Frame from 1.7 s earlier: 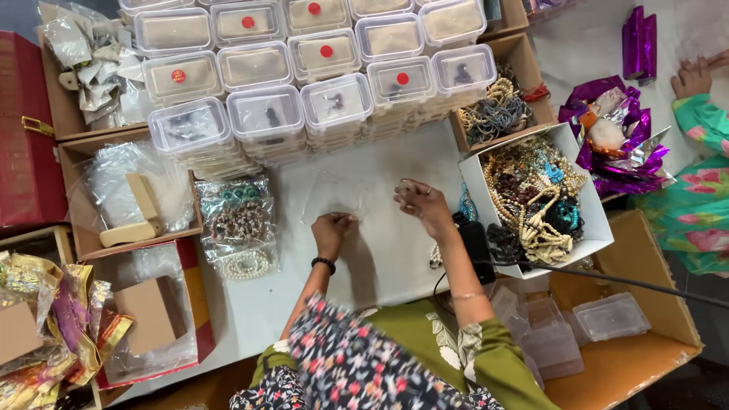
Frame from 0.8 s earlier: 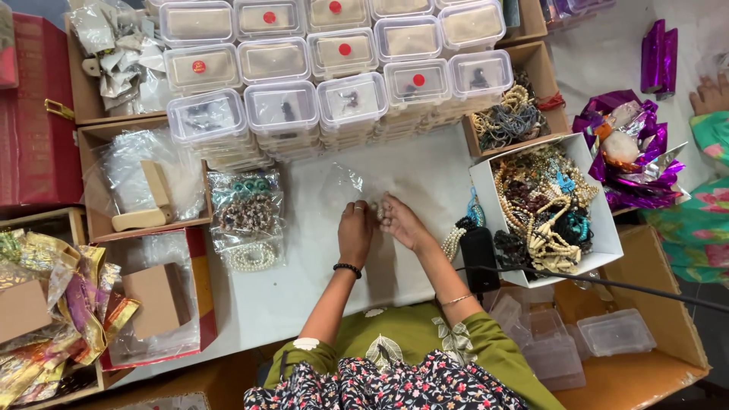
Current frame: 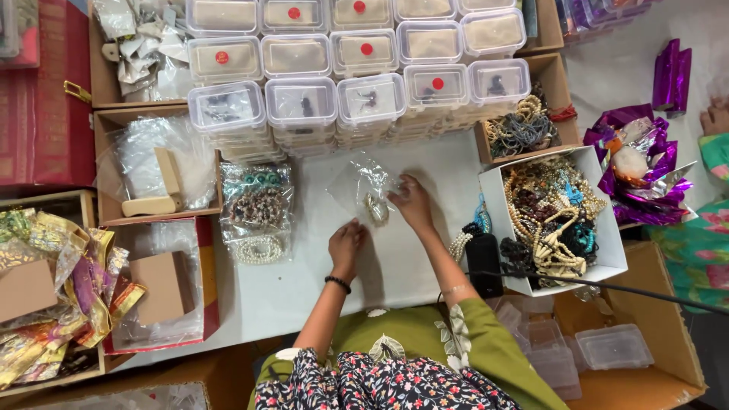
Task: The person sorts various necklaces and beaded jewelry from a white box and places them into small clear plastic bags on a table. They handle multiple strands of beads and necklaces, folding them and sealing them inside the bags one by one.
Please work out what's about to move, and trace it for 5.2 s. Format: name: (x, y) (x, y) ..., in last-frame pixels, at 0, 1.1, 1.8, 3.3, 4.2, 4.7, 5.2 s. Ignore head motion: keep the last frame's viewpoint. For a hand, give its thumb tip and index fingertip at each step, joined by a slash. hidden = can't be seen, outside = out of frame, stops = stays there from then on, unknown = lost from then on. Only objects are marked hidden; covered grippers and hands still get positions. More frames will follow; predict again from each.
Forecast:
clear plastic bag: (362, 190) (345, 218) (371, 224) (356, 185) (371, 211) (373, 201) (372, 195)
small beige bead necklace: (376, 207) (352, 214) hidden (377, 203) (372, 188) (375, 197) (378, 193)
left hand: (352, 220)/(359, 221) (353, 206)/(355, 214) (340, 216)/(351, 227) (359, 222)/(359, 215) (346, 229)/(354, 219) (345, 201)/(347, 200) (350, 199)/(347, 196)
right hand: (387, 193)/(400, 178) (404, 220)/(399, 239) (395, 217)/(396, 226) (390, 216)/(388, 201) (398, 224)/(392, 218) (400, 197)/(398, 195) (395, 188)/(398, 187)

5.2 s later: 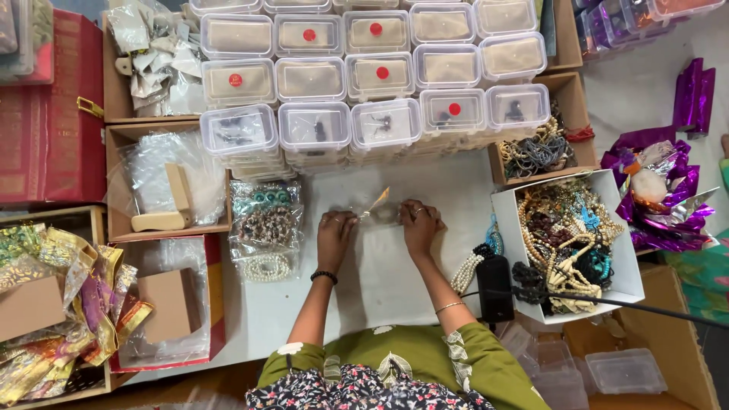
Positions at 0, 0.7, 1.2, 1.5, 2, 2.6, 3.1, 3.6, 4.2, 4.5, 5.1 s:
clear plastic bag: (377, 212) (379, 212) (376, 217) (373, 215) (373, 226) (322, 235) (261, 190) stops
small beige bead necklace: (383, 212) (385, 214) (377, 220) (379, 221) (378, 229) (327, 234) hidden hidden hidden hidden hidden
clear plastic bag: hidden hidden hidden hidden hidden hidden hidden hidden hidden (139, 198) (387, 193)
narrow beige block: (179, 187) (179, 187) (179, 187) (179, 187) (179, 187) (179, 187) (170, 169) (168, 172) (162, 171) (182, 175) (182, 175)
left hand: (354, 219)/(352, 215) (357, 212)/(351, 210) (360, 211)/(359, 209) (351, 206)/(350, 205) (348, 220)/(339, 217) (300, 237)/(294, 231) (186, 175)/(181, 165) (195, 191)/(189, 172) (185, 183)/(187, 176) (147, 195)/(143, 192) (397, 221)/(389, 202)
right hand: (401, 207)/(404, 205) (395, 203)/(401, 198) (388, 215)/(391, 202) (399, 203)/(396, 205) (395, 210)/(393, 206) (346, 230)/(346, 225) (286, 181)/(292, 175) (340, 196)/(341, 192) (411, 216)/(408, 213) (492, 218)/(490, 215) (587, 213)/(593, 211)

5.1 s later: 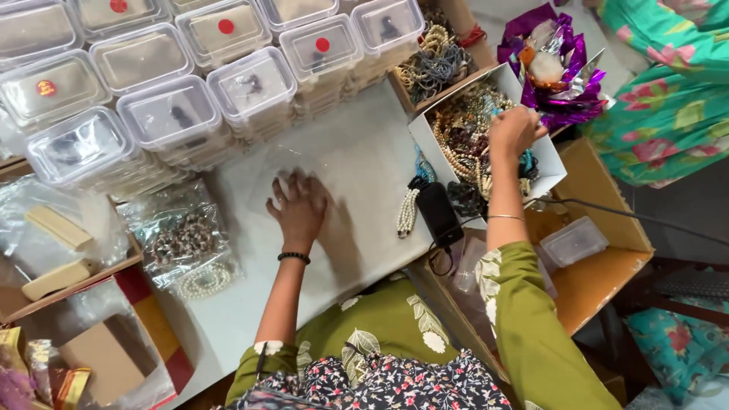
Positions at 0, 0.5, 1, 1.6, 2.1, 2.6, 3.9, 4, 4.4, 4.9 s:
clear plastic bag: (290, 171) (285, 185) (276, 183) (263, 198) (263, 198) (263, 198) (263, 198) (263, 198) (263, 201) (267, 206)
blue bead necklace with dark pendant: (491, 123) (481, 120) (347, 159) (312, 154) (309, 172) (285, 221) (310, 241) (311, 254) stops
cream and gold pearl necklace: hidden (515, 96) (439, 92) (384, 154) (340, 168) (316, 179) (379, 141) stops
left hand: (319, 194)/(304, 177) (311, 209)/(294, 184) (309, 210)/(293, 186) (305, 212)/(284, 192) (303, 255)/(290, 207) (299, 248)/(281, 198) (270, 230)/(270, 217) (271, 227)/(271, 220) (283, 224)/(273, 228) (296, 229)/(277, 235)
right hand: (497, 121)/(501, 117) (549, 72)/(552, 67) (510, 44)/(513, 42) (322, 151)/(322, 137) (343, 167)/(344, 153) (346, 173)/(352, 157) (328, 198)/(327, 191) (330, 194)/(330, 189) (292, 222)/(305, 220) (294, 213)/(306, 209)

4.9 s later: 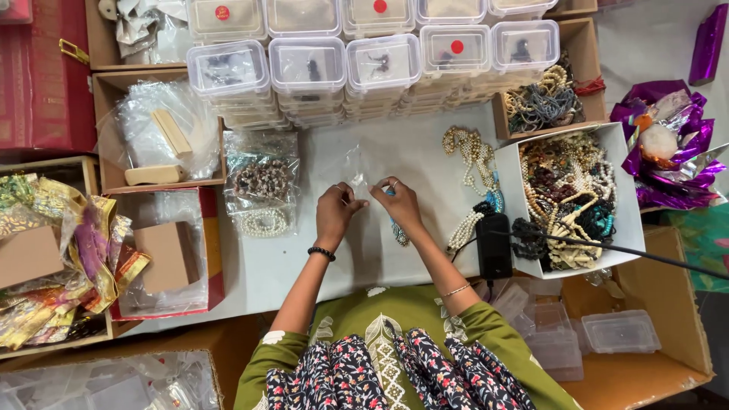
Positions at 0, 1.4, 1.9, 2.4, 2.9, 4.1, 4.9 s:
blue bead necklace with dark pendant: (396, 223) (424, 211) (450, 191) (447, 190) (463, 153) (413, 186) (399, 171)
left hand: (367, 203)/(349, 203) (365, 206)/(366, 196) (368, 204)/(367, 198) (368, 208)/(366, 199) (369, 205)/(367, 199) (364, 198)/(363, 188) (369, 192)/(368, 188)
right hand: (370, 189)/(379, 191) (436, 196)/(439, 181) (473, 195)/(473, 179) (432, 172)/(430, 167) (469, 127)/(466, 120) (409, 141)/(409, 138) (423, 169)/(419, 171)

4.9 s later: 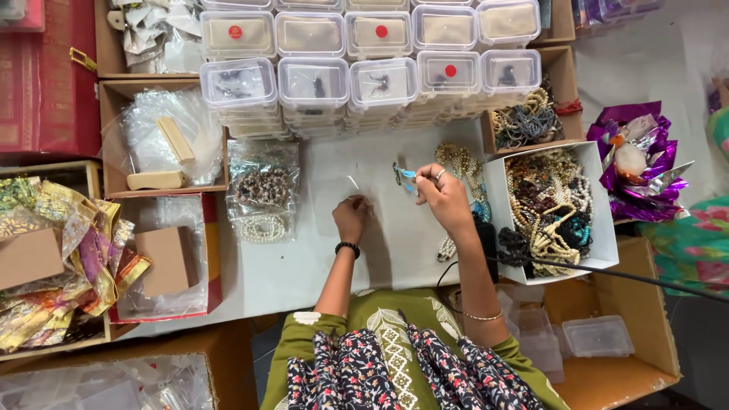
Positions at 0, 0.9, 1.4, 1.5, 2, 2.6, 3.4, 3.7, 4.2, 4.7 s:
clear plastic bag: (351, 191) (354, 196) (354, 195) (354, 198) (361, 196) (382, 199) (388, 197) (390, 191) (392, 197) (388, 191)
blue bead necklace with dark pendant: (407, 178) (373, 201) (377, 195) (382, 195) (382, 192) (407, 174) (404, 182) (401, 175) (393, 186) (389, 191)
left hand: (364, 201)/(363, 198) (359, 204)/(359, 199) (356, 202)/(357, 197) (356, 201)/(356, 196) (359, 197)/(360, 195) (380, 200)/(382, 196) (385, 191)/(384, 191) (391, 192)/(391, 192) (390, 190)/(388, 190) (382, 189)/(382, 188)
right hand: (420, 178)/(416, 180) (387, 190)/(385, 192) (405, 178)/(403, 178) (410, 177)/(407, 177) (393, 177)/(390, 178) (423, 157)/(418, 157) (428, 167)/(426, 165) (412, 158)/(411, 159) (399, 182)/(402, 179) (400, 202)/(406, 195)

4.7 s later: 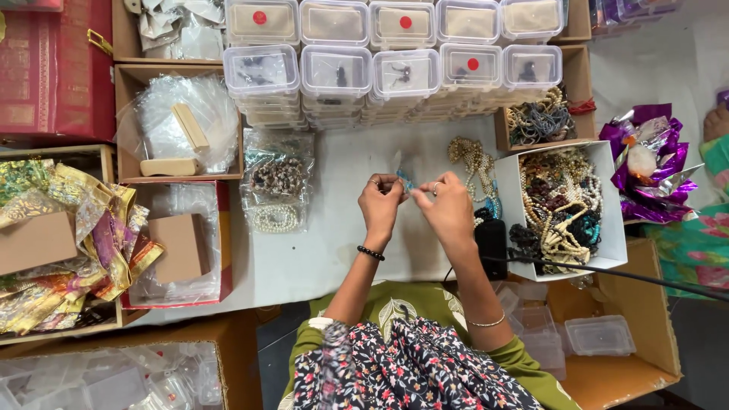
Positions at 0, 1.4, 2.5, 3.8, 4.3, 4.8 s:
clear plastic bag: (403, 182) (397, 186) (393, 191) (382, 202) stops
blue bead necklace with dark pendant: (404, 182) (400, 205) (388, 209) (381, 220) (383, 212) (384, 209)
left hand: (398, 180)/(397, 179) (392, 200)/(400, 192) (374, 202)/(383, 190) (359, 193)/(354, 191) (352, 181)/(355, 177) (351, 184)/(358, 179)
right hand: (416, 193)/(421, 186) (417, 182)/(421, 155) (410, 207)/(410, 203) (405, 194)/(406, 189) (406, 185)/(406, 181) (410, 186)/(404, 183)

